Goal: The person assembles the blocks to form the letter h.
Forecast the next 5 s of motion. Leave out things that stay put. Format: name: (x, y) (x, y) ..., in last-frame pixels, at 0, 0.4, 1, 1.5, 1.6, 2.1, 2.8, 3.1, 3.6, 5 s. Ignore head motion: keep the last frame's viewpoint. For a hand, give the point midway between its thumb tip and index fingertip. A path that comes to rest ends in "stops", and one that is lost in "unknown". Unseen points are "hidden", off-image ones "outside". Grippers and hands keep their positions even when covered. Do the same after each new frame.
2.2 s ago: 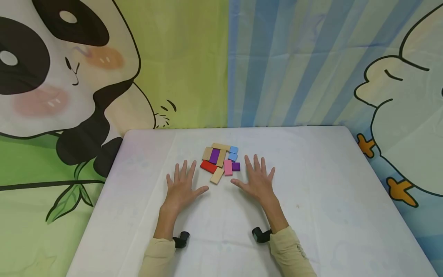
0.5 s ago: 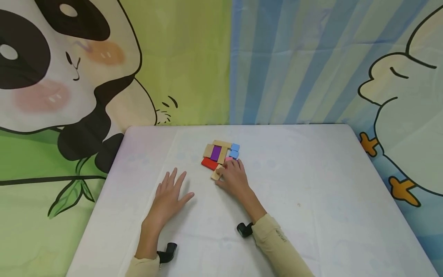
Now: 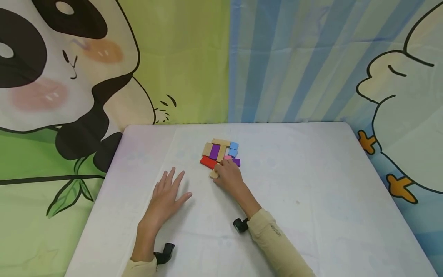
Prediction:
light wooden rectangular block: (214, 174) (212, 173) (197, 173) (164, 187) stops
right hand: (213, 177) (212, 176) (195, 175) (161, 188) (160, 188) (161, 189) (169, 179) (199, 154) (202, 160) (199, 167)

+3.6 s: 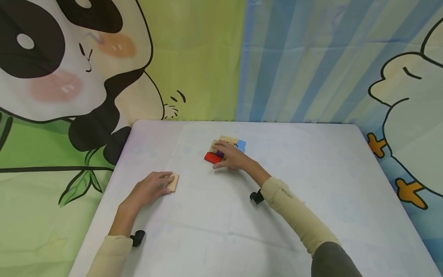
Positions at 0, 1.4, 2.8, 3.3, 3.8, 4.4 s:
red rectangular block: (213, 158) (210, 162) (181, 164) (176, 166) stops
right hand: (210, 157) (207, 164) (178, 166) (173, 169) stops

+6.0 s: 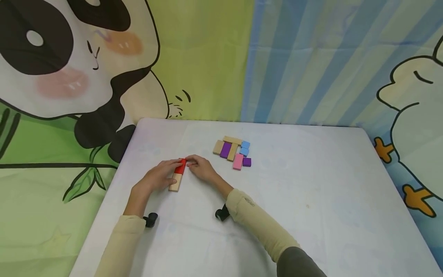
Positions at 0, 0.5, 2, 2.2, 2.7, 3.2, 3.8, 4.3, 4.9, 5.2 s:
long wooden block: (233, 152) hidden (232, 150) (233, 151) (233, 151) (233, 151) (233, 151) (233, 150) (199, 152) (192, 151)
right hand: (185, 163) (215, 151) (231, 155) (231, 156) (231, 156) (231, 155) (231, 155) (232, 152) (197, 156) (189, 154)

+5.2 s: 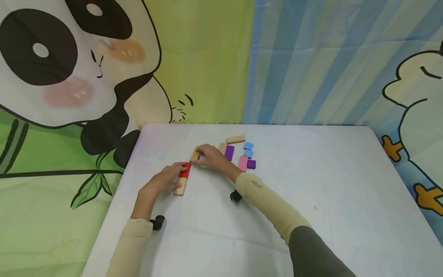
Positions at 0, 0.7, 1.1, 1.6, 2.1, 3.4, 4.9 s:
right hand: (193, 157) (187, 157) (189, 158) (188, 159) (189, 159) (227, 134) (227, 140)

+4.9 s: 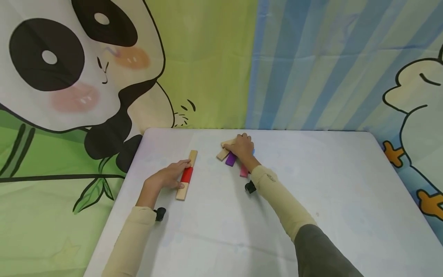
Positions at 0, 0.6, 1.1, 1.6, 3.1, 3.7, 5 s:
long wooden block: (228, 143) (228, 143) (230, 142) (229, 139) (197, 143) stops
right hand: (229, 144) (226, 144) (227, 142) (226, 139) (195, 142) (194, 142) (248, 161)

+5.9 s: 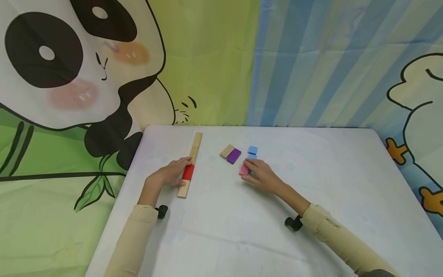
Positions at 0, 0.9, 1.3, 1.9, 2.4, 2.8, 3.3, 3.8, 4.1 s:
pink rectangular block: (244, 168) (243, 173) (234, 182) (221, 192) stops
right hand: (242, 170) (240, 177) (231, 182) (218, 193) stops

